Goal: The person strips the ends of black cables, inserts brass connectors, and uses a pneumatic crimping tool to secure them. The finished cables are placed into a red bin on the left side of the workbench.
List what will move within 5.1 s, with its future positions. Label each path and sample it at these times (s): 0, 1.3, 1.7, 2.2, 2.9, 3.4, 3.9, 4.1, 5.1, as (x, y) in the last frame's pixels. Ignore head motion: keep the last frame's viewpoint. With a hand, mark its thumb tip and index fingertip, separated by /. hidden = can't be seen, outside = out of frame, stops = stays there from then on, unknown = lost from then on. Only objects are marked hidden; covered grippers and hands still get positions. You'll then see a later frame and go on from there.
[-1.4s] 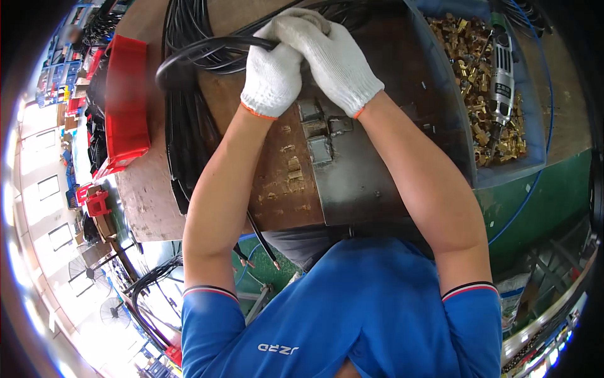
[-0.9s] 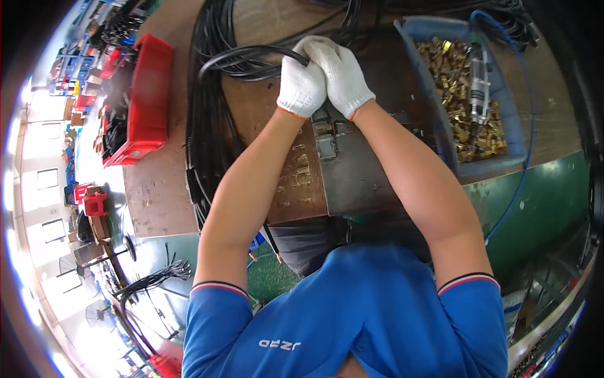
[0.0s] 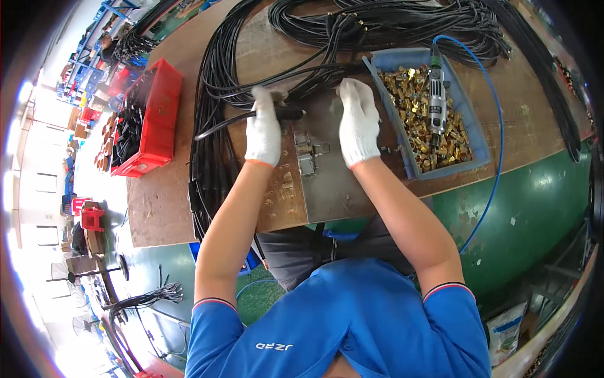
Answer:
black cable with rubber sleeve: hidden (235, 177) (236, 170) (229, 167) (217, 176) stops
brass connector: hidden hidden hidden hidden hidden hidden (365, 157) (333, 155) (322, 157)
left hand: (262, 88)/(281, 93) (176, 181)/(187, 172) (235, 188)/(234, 177) (274, 199)/(287, 184) (278, 199)/(281, 188) (289, 190)/(299, 173) (287, 190)/(305, 167) (287, 187)/(303, 163) (281, 183)/(302, 154)
right hand: (339, 86)/(338, 81) (268, 213)/(267, 199) (263, 250)/(268, 241) (309, 200)/(304, 184) (355, 171)/(359, 169) (423, 159)/(420, 145) (374, 144)/(366, 141) (342, 149)/(335, 143) (329, 149)/(319, 151)

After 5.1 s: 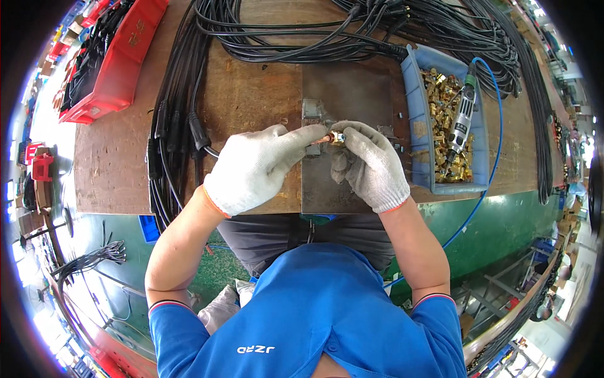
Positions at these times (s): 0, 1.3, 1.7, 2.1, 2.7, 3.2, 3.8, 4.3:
brass connector: (337, 138) (314, 129) (312, 124) (311, 125) (318, 124) stops
silver pneumatic tool with blue hose: (463, 115) (463, 115) (463, 115) (463, 115) (469, 109) (482, 102) (357, 75) (337, 73)
left hand: (279, 158)/(315, 128) (292, 139)/(299, 124) (294, 132)/(298, 120) stops
right hand: (350, 132)/(333, 128) (324, 126)/(322, 118) (319, 123)/(322, 115) (321, 126)/(323, 117) (455, 121)/(478, 99) (523, 81)/(500, 58) (355, 67)/(345, 33) (311, 82)/(308, 54)

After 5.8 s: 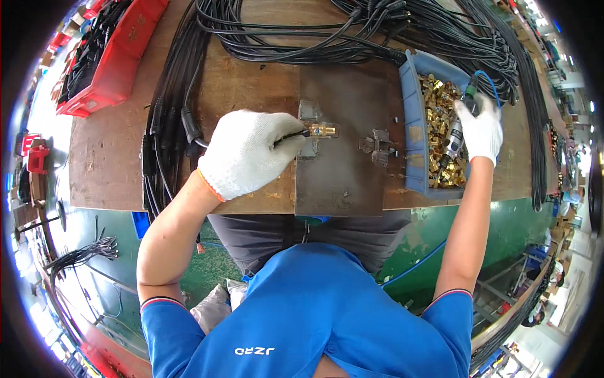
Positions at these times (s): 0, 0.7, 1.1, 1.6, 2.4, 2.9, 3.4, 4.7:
black cable with rubber sleeve: (190, 126) (198, 122) (224, 122) (254, 132) (282, 150) (296, 151) (306, 149) (291, 88)
brass connector: (324, 130) (331, 139) (355, 102) (346, 126) (327, 149) (323, 153) (326, 149) hidden
left hand: (299, 141)/(296, 130) (304, 149)/(300, 142) (229, 145)/(238, 94) (251, 147)/(258, 114) (275, 168)/(275, 137) (297, 174)/(297, 140) (288, 161)/(304, 130) (218, 38)/(295, 30)
right hand: (460, 100)/(478, 97) (337, 138)/(327, 130) (366, 98)/(354, 93) (345, 136)/(339, 118) (337, 159)/(335, 147) (334, 161)/(332, 151) (334, 156)/(334, 148) (327, 87)/(314, 78)

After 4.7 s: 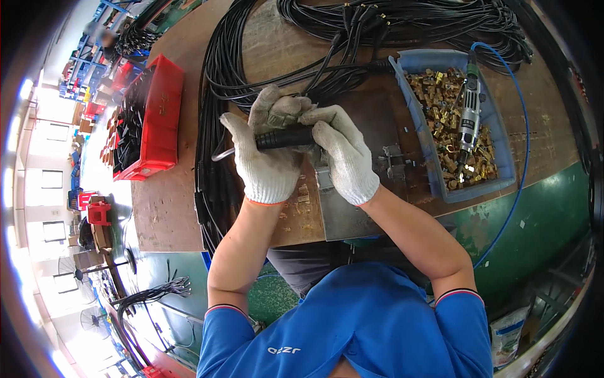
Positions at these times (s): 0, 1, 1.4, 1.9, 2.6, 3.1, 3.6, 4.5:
black cable with rubber sleeve: (285, 139) (309, 112) (299, 121) (309, 183) hidden hidden hidden hidden
black cable with rubber sleeve: hidden hidden hidden hidden hidden (245, 180) (241, 172) (229, 188)
left hand: (214, 119)/(270, 90) (325, 101)/(335, 99) (274, 94)/(298, 108) (273, 145)/(312, 141) (284, 196)/(276, 187) (263, 215)/(240, 194) (299, 217)/(303, 195) (305, 203)/(311, 189)
right hand: (316, 127)/(304, 123) (314, 99)/(301, 105) (348, 87)/(346, 86) (305, 203)/(304, 175) (348, 135)/(337, 126) (285, 236)/(289, 223) (307, 223)/(311, 215) (458, 156)/(450, 138)

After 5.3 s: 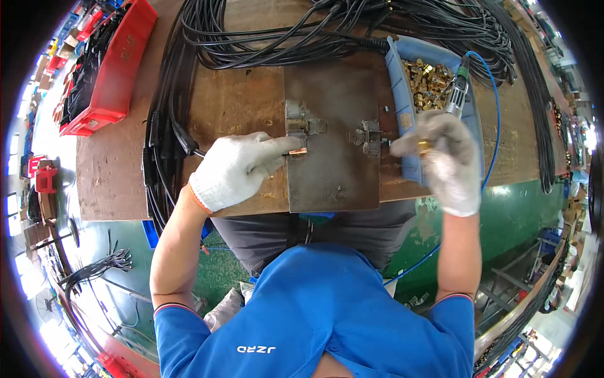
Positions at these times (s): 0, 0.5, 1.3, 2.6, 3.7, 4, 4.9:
brass connector: (424, 146) (325, 122) (314, 125) (298, 125) (302, 124) stops
silver pneumatic tool with blue hose: (456, 100) (456, 100) (456, 100) (456, 100) (464, 100) (495, 103) (322, 74)
left hand: (272, 162)/(294, 143) (266, 149)/(293, 119) (271, 147)/(292, 123) (284, 134)/(287, 124) stops
right hand: (427, 149)/(425, 134) (342, 114)/(325, 111) (326, 121)/(314, 115) (305, 122)/(307, 115) (453, 107)/(475, 88) (507, 108)/(487, 76) (296, 84)/(306, 46)

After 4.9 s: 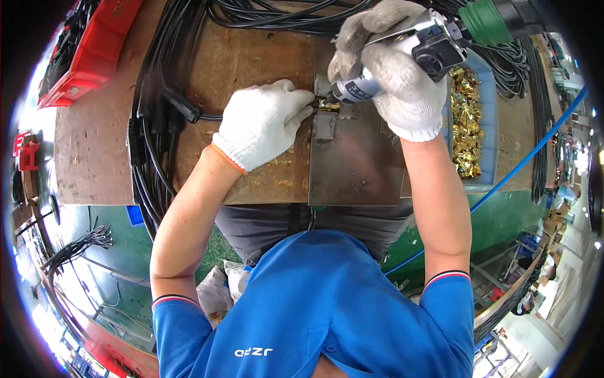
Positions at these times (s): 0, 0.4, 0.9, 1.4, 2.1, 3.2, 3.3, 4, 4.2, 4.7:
black cable with rubber sleeve: (182, 105) (184, 105) (182, 102) (174, 107) (190, 103) (229, 83) (245, 89) (309, 127) (319, 129) (325, 129)
brass connector: (328, 106) (326, 107) (326, 107) (324, 105) (349, 111) (401, 73) (402, 82) (360, 132) (355, 134) (352, 131)
silver pneumatic tool with blue hose: (404, 60) (385, 56) (386, 59) (510, 101) hidden (487, 118) stops
left hand: (304, 109)/(307, 99) (304, 109)/(307, 100) (300, 107)/(308, 96) (298, 109)/(309, 92) (320, 117)/(321, 101) (226, 99)/(232, 62) (239, 103)/(244, 67) (299, 146)/(303, 100) (322, 152)/(318, 106) (316, 147)/(326, 107)
right hand: (366, 63)/(382, 20) (328, 78)/(350, 38) (328, 65)/(339, 36) (546, 83)/(529, 59) (460, 85)/(462, 74) (419, 67)/(397, 63) (418, 76)/(397, 71) (373, 146)/(373, 127) (366, 145)/(365, 127) (359, 138)/(364, 127)

